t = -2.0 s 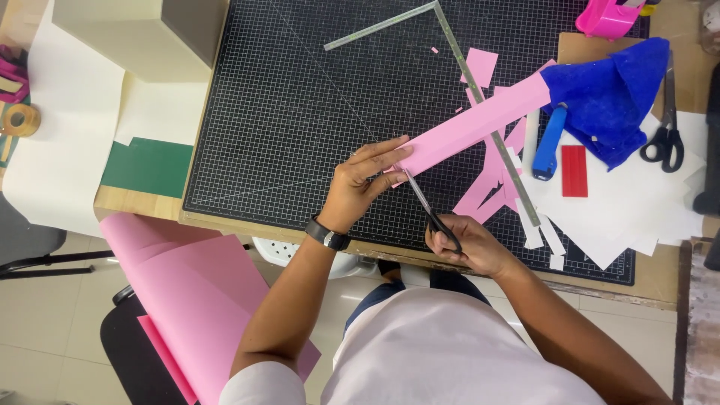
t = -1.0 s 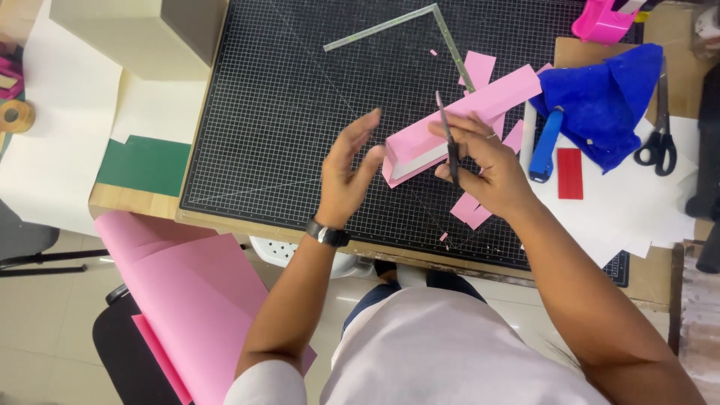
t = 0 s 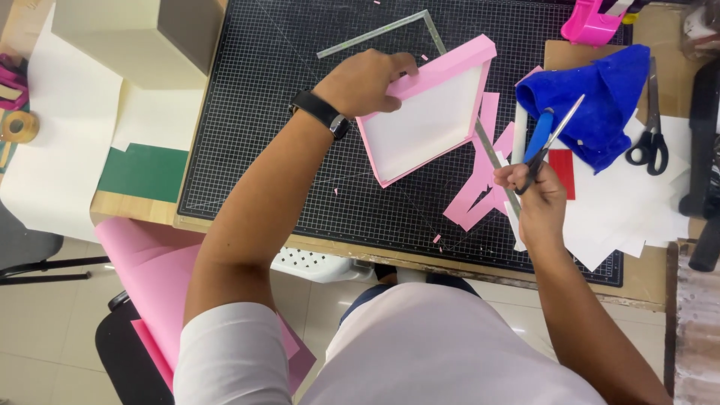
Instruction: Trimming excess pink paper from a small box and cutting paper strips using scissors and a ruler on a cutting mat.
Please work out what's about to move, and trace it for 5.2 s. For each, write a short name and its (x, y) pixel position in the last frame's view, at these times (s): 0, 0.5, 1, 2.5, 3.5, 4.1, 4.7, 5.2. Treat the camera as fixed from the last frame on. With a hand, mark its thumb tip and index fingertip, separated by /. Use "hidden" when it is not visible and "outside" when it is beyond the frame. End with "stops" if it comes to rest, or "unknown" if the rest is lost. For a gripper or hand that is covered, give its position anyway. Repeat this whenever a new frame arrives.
pink paper-covered box: (425, 118) (436, 136) (427, 141) (429, 162) (429, 161) (419, 156) (476, 142) (438, 137)
small black-handled scissors: (544, 150) (517, 130) (491, 111) (390, 215) (387, 220) (433, 153) (551, 151) (584, 187)
left hand: (391, 106)/(411, 75) (400, 122)/(427, 93) (369, 143)/(381, 112) (369, 175)/(377, 153) (369, 178)/(377, 156) (363, 177)/(369, 173) (470, 148)/(481, 103) (454, 101)/(480, 66)
right hand: (517, 168)/(510, 173) (490, 145)/(488, 133) (462, 135)/(469, 116) (387, 238)/(385, 254) (390, 243)/(398, 257) (409, 175)/(416, 139) (499, 171)/(490, 161) (561, 192)/(546, 201)

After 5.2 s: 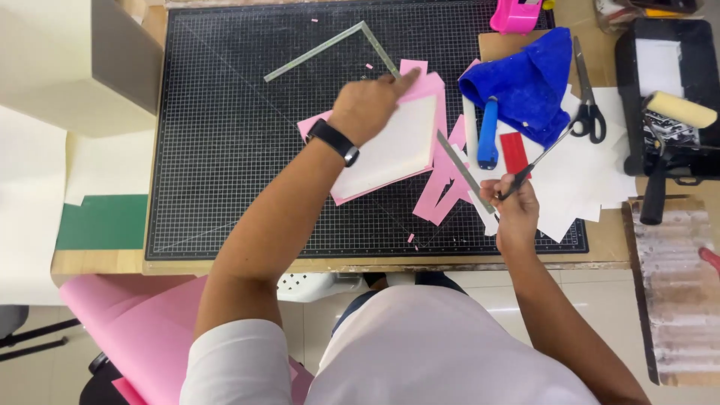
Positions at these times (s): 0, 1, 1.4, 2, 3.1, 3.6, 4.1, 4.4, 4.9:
pink paper-covered box: (388, 144) (334, 184) (358, 148) (393, 196) (358, 119) (354, 174) (355, 168) (360, 175) (358, 175)
small black-handled scissors: (529, 169) (474, 181) (435, 205) (410, 137) (470, 169) (451, 171) (451, 196) (441, 215) (437, 212)
left hand: (396, 108)/(413, 72) (394, 213)/(381, 203) (375, 147)/(366, 140) (357, 114)/(367, 126) (384, 126)/(349, 100) (399, 166)/(391, 160) (408, 157)/(403, 157) (414, 160)/(410, 159) (411, 162)/(408, 162)
right hand: (509, 177)/(499, 187) (456, 189)/(455, 205) (413, 215)/(433, 192) (376, 167)/(422, 136) (417, 184)/(463, 153) (422, 172)/(451, 153) (427, 207)/(433, 202) (424, 227)/(419, 237) (422, 228)/(424, 245)

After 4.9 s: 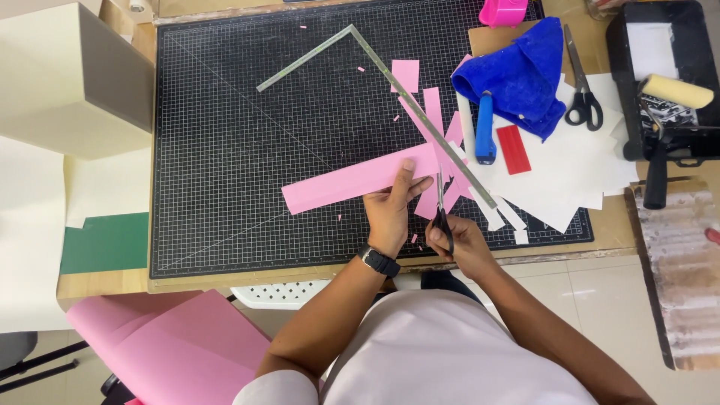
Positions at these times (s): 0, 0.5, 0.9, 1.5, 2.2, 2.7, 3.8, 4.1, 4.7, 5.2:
pink paper-covered box: (360, 179) (361, 180) (362, 180) (356, 172) (356, 152) (380, 208) (393, 239) (416, 246) (425, 254) (425, 254)
small black-handled scissors: (441, 210) (444, 214) (447, 213) (480, 189) (447, 125) (448, 112) (478, 182) (504, 183) (500, 199) (501, 198)
left hand: (413, 163)/(409, 162) (413, 164)/(411, 162) (415, 164)/(411, 162) (408, 160)/(404, 159) (323, 191)/(304, 183) (373, 182)/(345, 145) (442, 186)/(436, 161) (467, 200)/(467, 174) (477, 209)/(480, 181) (477, 210)/(479, 182)
right hand: (427, 228)/(430, 244) (429, 230)/(435, 244) (431, 230)/(438, 247) (443, 203)/(449, 205) (413, 134)/(442, 111) (426, 129)/(449, 115) (454, 202)/(475, 185) (498, 212)/(537, 204) (502, 233)/(541, 208) (500, 233)/(545, 213)

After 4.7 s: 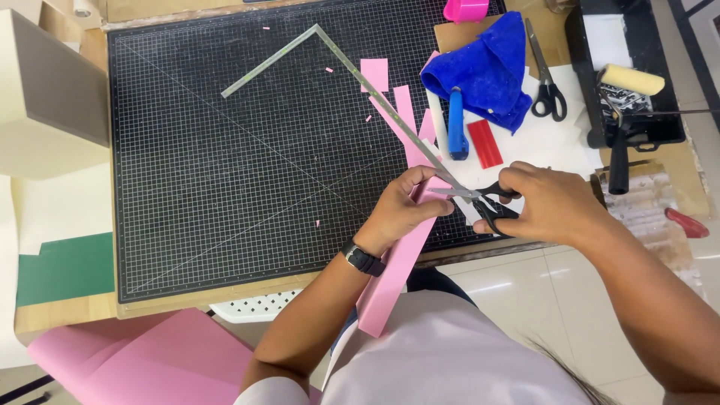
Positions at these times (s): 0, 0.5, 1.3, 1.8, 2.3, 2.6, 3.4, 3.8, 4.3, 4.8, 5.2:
small black-handled scissors: (472, 195) (474, 198) (479, 212) (474, 215) (477, 211) (480, 208) (485, 212) (489, 214) (520, 193) (537, 193) (549, 200)
left hand: (451, 207)/(452, 179) (451, 208)/(451, 180) (451, 211)/(451, 185) (451, 211)/(450, 184) (450, 211)/(449, 185) (451, 211)/(449, 185) (459, 211)/(454, 184) (461, 212)/(456, 187) (460, 212)/(458, 182) (453, 210)/(447, 166) (450, 209)/(443, 182)
right hand: (477, 229)/(512, 201) (475, 229)/(517, 206) (491, 221)/(516, 207) (473, 228)/(509, 202) (484, 222)/(511, 204) (494, 216)/(512, 204) (478, 218)/(501, 205) (480, 213)/(502, 203) (482, 195)/(510, 196) stops

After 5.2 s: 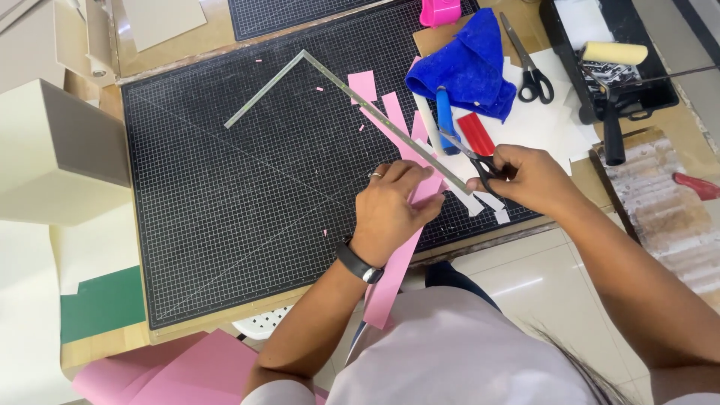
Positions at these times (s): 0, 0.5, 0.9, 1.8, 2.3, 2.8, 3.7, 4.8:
small black-handled scissors: (474, 159) (487, 145) (494, 148) (529, 136) stops
white bone folder: (426, 123) (426, 123) (426, 123) (426, 123) (410, 113) (444, 145) (442, 144) (454, 166)
left hand: (438, 199)/(429, 174) (440, 201)/(416, 152) (440, 202)/(413, 152) (445, 203)/(420, 152) (444, 205)/(417, 151) (447, 201)/(404, 149) (447, 202)/(397, 146) (442, 221)/(413, 150)
right hand: (473, 185)/(497, 185) (479, 170)/(505, 170) (483, 146)/(483, 142) (441, 116)/(446, 100) (422, 132)/(426, 120) (462, 160)/(447, 140) (464, 159)/(444, 148) (468, 140)/(488, 124)

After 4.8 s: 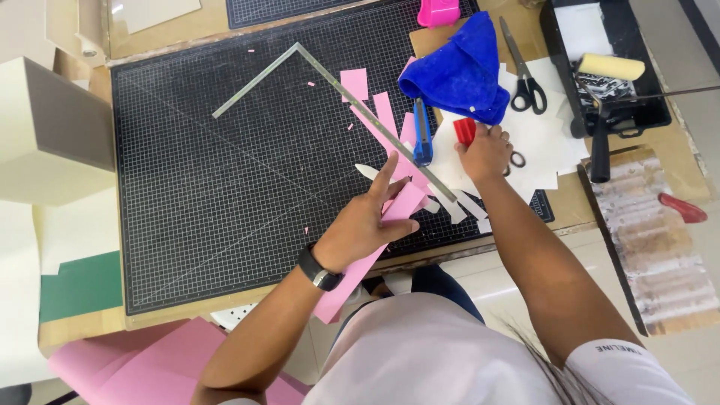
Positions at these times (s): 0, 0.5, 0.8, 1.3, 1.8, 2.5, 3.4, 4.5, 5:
pink paper-covered box: (369, 254) (364, 252) (366, 252) (367, 256) (368, 256) (369, 257) (357, 239) (358, 241) (331, 182)
red plastic squeegee: (466, 132) (445, 150) (425, 175) (430, 190) (426, 185) (444, 241) (442, 224) (476, 225) (477, 170)
left hand: (416, 229)/(393, 154) (412, 226)/(391, 154) (414, 226)/(392, 154) (414, 229)/(394, 155) (416, 230)/(393, 155) (417, 229)/(392, 157) (388, 206)/(370, 144) (383, 207)/(368, 146) (307, 179)/(263, 124)
right hand: (460, 144)/(481, 130) (443, 154)/(444, 142) (428, 178)/(419, 170) (434, 184)/(422, 184) (435, 183)/(423, 180) (433, 205)/(427, 187) (432, 186)/(434, 173) (468, 185)/(467, 186) (484, 156)/(492, 149)

